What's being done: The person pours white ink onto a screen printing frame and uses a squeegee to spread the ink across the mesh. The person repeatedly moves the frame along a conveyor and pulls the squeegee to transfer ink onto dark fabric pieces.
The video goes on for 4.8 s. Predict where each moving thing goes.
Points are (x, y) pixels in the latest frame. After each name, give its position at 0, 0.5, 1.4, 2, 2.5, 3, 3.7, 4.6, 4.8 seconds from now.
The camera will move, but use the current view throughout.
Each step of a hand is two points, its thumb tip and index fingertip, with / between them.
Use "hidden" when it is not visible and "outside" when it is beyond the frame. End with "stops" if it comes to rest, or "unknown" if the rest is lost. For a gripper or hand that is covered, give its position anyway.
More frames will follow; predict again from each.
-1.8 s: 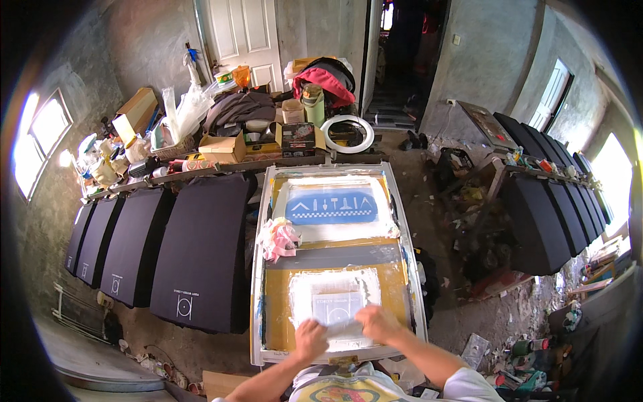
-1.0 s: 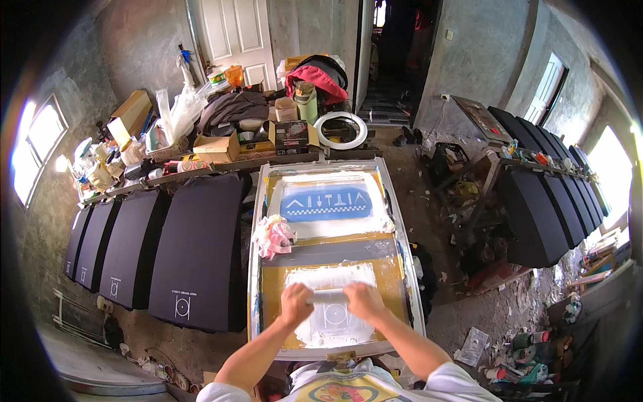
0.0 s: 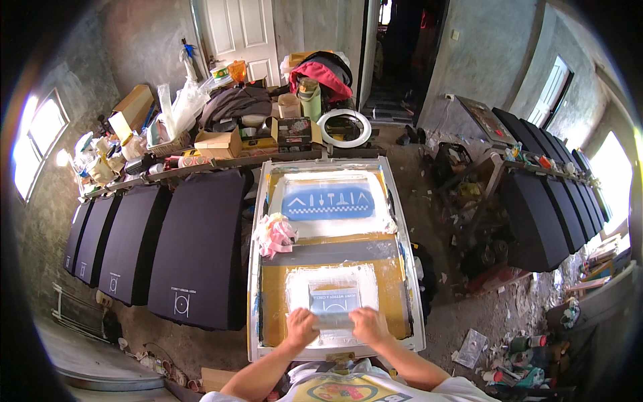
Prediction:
screen printing frame: (332, 253) (332, 253) (332, 253) (335, 250) (412, 245) (505, 268) (548, 242) (558, 238) (555, 237)
metal squeegee: (334, 322) (333, 291) (518, 297) stops
left hand: (314, 326)/(314, 321) (313, 297)/(315, 290) (251, 341)/(245, 333) (245, 324)/(249, 339) (286, 310)/(290, 325) (397, 275)/(391, 290) (482, 247)/(479, 259) (515, 275)/(514, 286) (517, 282)/(517, 291)
right hand: (356, 319)/(352, 317) (356, 291)/(351, 288) (408, 331)/(414, 318) (426, 313)/(424, 324) (473, 340)/(465, 349) (507, 366)/(498, 373) (551, 324)/(546, 331) (574, 291)/(570, 297) (574, 283)/(570, 289)

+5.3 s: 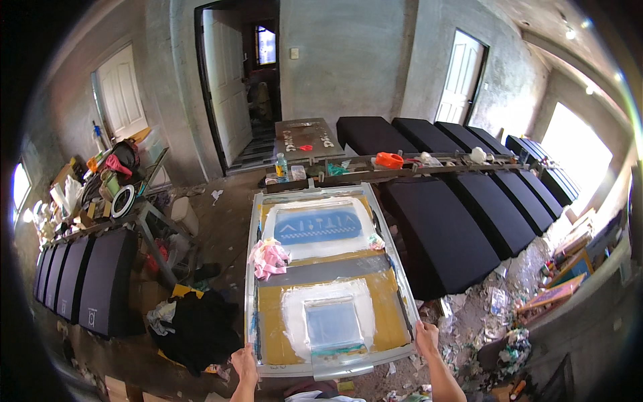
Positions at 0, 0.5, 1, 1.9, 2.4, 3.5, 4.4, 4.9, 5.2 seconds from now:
screen printing frame: (325, 270) (335, 262) stops
metal squeegee: (340, 365) (340, 365) (340, 365) (340, 365) (352, 350) (346, 332) (341, 301) (345, 297) (352, 325)
left hand: (248, 345)/(250, 357) (264, 342)/(266, 356) (271, 339)/(272, 353) (275, 334)/(271, 337) (348, 343)/(350, 332) (336, 327)/(338, 319) (331, 302)/(332, 296) (332, 302)/(335, 295) (340, 324)/(341, 316)
right hand: (419, 322)/(418, 330) (428, 307)/(425, 314) (429, 299)/(428, 306) (414, 301)/(417, 294) (383, 332)/(377, 324) (372, 316)/(368, 313) (365, 294)/(361, 291) (368, 292)/(364, 291) (374, 314)/(369, 312)

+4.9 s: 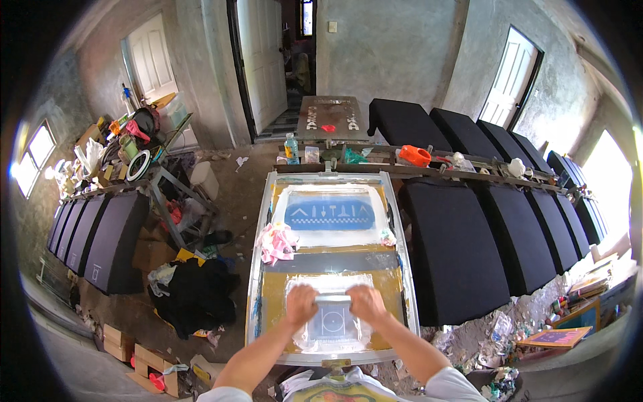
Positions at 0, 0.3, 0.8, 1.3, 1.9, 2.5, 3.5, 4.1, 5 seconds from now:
screen printing frame: (331, 261) (331, 261) (331, 261) (331, 261) (332, 262) (337, 258) (454, 254) stops
metal squeegee: (333, 299) (333, 331) (330, 296) (336, 350) (467, 334) stops
left hand: (312, 305)/(317, 300) (316, 329)/(318, 322) (311, 307)/(314, 298) (316, 354)/(320, 345) (247, 331)/(247, 333) (248, 328)/(251, 341) (387, 331)/(390, 340) (397, 327)/(397, 337) (401, 326)/(395, 336)
right hand: (353, 304)/(349, 301) (354, 328)/(350, 324) (350, 307)/(346, 299) (357, 351)/(353, 343) (413, 329)/(418, 320) (427, 324)/(422, 329) (510, 300)/(507, 305) (511, 297)/(508, 299) (508, 296)/(506, 299)

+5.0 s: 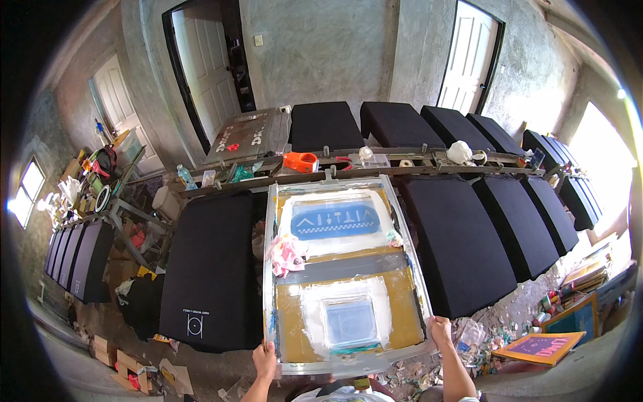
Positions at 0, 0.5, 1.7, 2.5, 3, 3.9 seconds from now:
metal squeegee: (359, 362) (359, 362) (346, 294) (344, 308) (353, 355) (346, 308)
left hand: (272, 342)/(270, 350) (269, 340)/(268, 346) (326, 302)/(327, 298) (327, 318)/(328, 314) (336, 356)/(334, 350) (328, 317)/(328, 313)
right hand: (433, 318)/(431, 321) (430, 315)/(430, 319) (370, 299)/(368, 295) (370, 312)/(369, 310) (375, 350)/(373, 348) (370, 309)/(366, 307)

